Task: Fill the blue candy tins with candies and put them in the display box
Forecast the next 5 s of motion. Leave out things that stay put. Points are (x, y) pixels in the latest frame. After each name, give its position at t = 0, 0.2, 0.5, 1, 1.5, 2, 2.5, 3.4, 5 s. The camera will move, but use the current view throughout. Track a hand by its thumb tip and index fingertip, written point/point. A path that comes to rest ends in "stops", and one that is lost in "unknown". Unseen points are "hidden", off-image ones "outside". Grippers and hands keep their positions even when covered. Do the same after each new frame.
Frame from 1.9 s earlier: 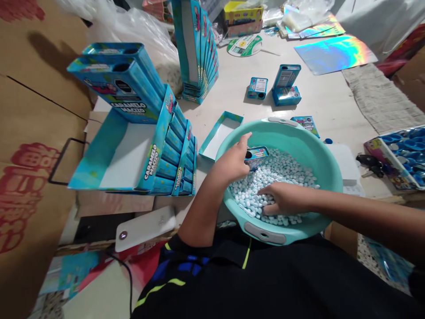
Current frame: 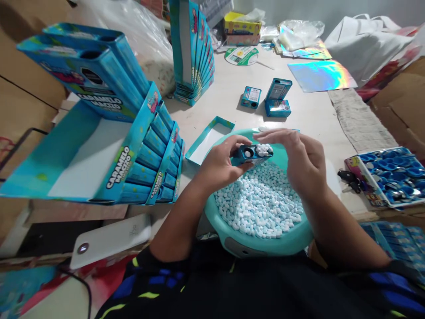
blue candy tin: (252, 154) (249, 153) (245, 154) (242, 157) (240, 154) (250, 153) (376, 147) (333, 164) (308, 177)
left hand: (254, 165)/(252, 145) (251, 162)/(244, 147) (250, 163)/(247, 145) (254, 166)/(249, 135) (254, 166)/(244, 124) (258, 164)/(224, 109) (247, 180)/(242, 164) (250, 181)/(238, 179) unknown
right hand: (287, 131)/(256, 140) (274, 134)/(261, 133) (263, 145)/(254, 151) (254, 149)/(248, 148) (251, 166)/(231, 139) (250, 164)/(244, 132) (384, 160)/(413, 142) (369, 194)/(376, 186) (321, 185)/(328, 159)

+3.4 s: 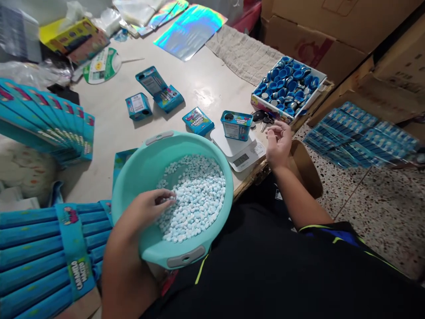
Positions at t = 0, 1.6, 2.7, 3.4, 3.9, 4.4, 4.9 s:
blue candy tin: (236, 126) (202, 169) (236, 128) (236, 128) (238, 127) (227, 157) (214, 167)
right hand: (270, 132)/(273, 120) (204, 174)/(173, 165) (258, 136)/(276, 107) (262, 129)/(271, 108) (230, 139)/(235, 122) (216, 173)/(199, 149) (206, 180)/(175, 171)

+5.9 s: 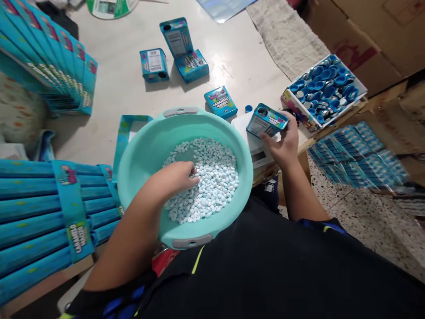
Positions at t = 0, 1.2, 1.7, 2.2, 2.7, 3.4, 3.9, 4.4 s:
blue candy tin: (267, 122) (267, 123) (241, 155) (218, 166) (272, 119) (269, 121) stops
left hand: (197, 180)/(193, 181) (200, 175)/(200, 177) (201, 178)/(200, 173) unknown
right hand: (262, 138)/(278, 114) (281, 141)/(289, 120) (252, 164)/(250, 143) (237, 170)/(217, 160) (263, 140)/(282, 115) (303, 137)/(308, 128) (301, 134)/(303, 128) (296, 133)/(295, 129)

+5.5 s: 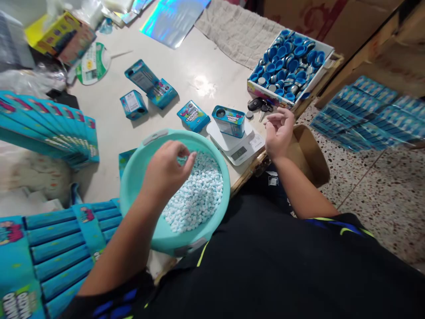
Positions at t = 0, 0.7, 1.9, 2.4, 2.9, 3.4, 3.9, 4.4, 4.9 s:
left hand: (196, 153)/(192, 156) (196, 164)/(200, 167) (185, 162)/(186, 159) (201, 176)/(201, 175) (204, 176)/(206, 177) (195, 176)/(201, 177) (216, 114)/(217, 102) (199, 177)/(199, 170) (199, 189)/(199, 189)
right hand: (268, 126)/(276, 112) (269, 125)/(273, 116) (268, 125)/(269, 115) (268, 123)/(266, 110) (268, 124)/(267, 113) (268, 125)/(268, 116) (269, 125)/(269, 112) (267, 120)/(262, 110) (248, 108)/(245, 109)

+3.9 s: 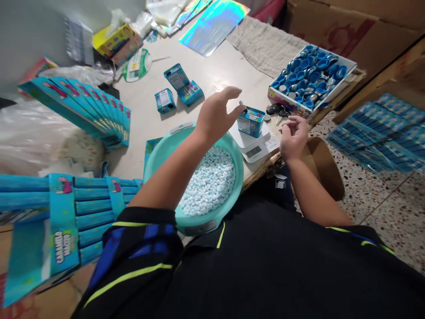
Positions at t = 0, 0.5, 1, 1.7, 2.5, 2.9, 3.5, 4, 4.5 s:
blue candy tin: (251, 121) (251, 121) (251, 121) (251, 121) (251, 121) (251, 121) (251, 121) (250, 125) outside
left hand: (239, 109)/(241, 99) (214, 167)/(214, 161) (212, 177)/(212, 178) (212, 166)/(214, 168) (211, 168)/(214, 166) (203, 168)/(208, 170) (204, 170)/(209, 168) (199, 162)/(202, 158) (20, 277)/outside
right hand: (286, 127)/(287, 114) (284, 122)/(280, 112) (266, 110)/(263, 111) (233, 121)/(223, 124) (224, 140)/(220, 144) (264, 129)/(261, 116) (293, 124)/(293, 113) (247, 129)/(247, 104) outside

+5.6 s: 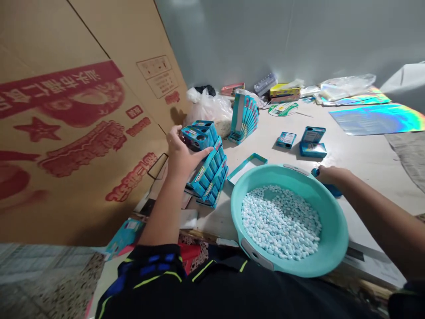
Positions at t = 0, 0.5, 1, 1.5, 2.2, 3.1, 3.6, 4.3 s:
blue candy tin: (330, 183) (334, 155) (308, 186) (286, 190) (271, 193) (269, 203) (262, 181) (263, 178)
left hand: (208, 149)/(183, 127) (210, 154)/(187, 137) (249, 174)/(242, 156) (283, 197)/(293, 175) (275, 196)/(272, 187) (277, 204)/(276, 190) (272, 184)/(264, 174) (269, 186)/(263, 174)
right hand: (304, 173)/(314, 173) (322, 161)/(333, 140) (329, 169)/(309, 169) unknown

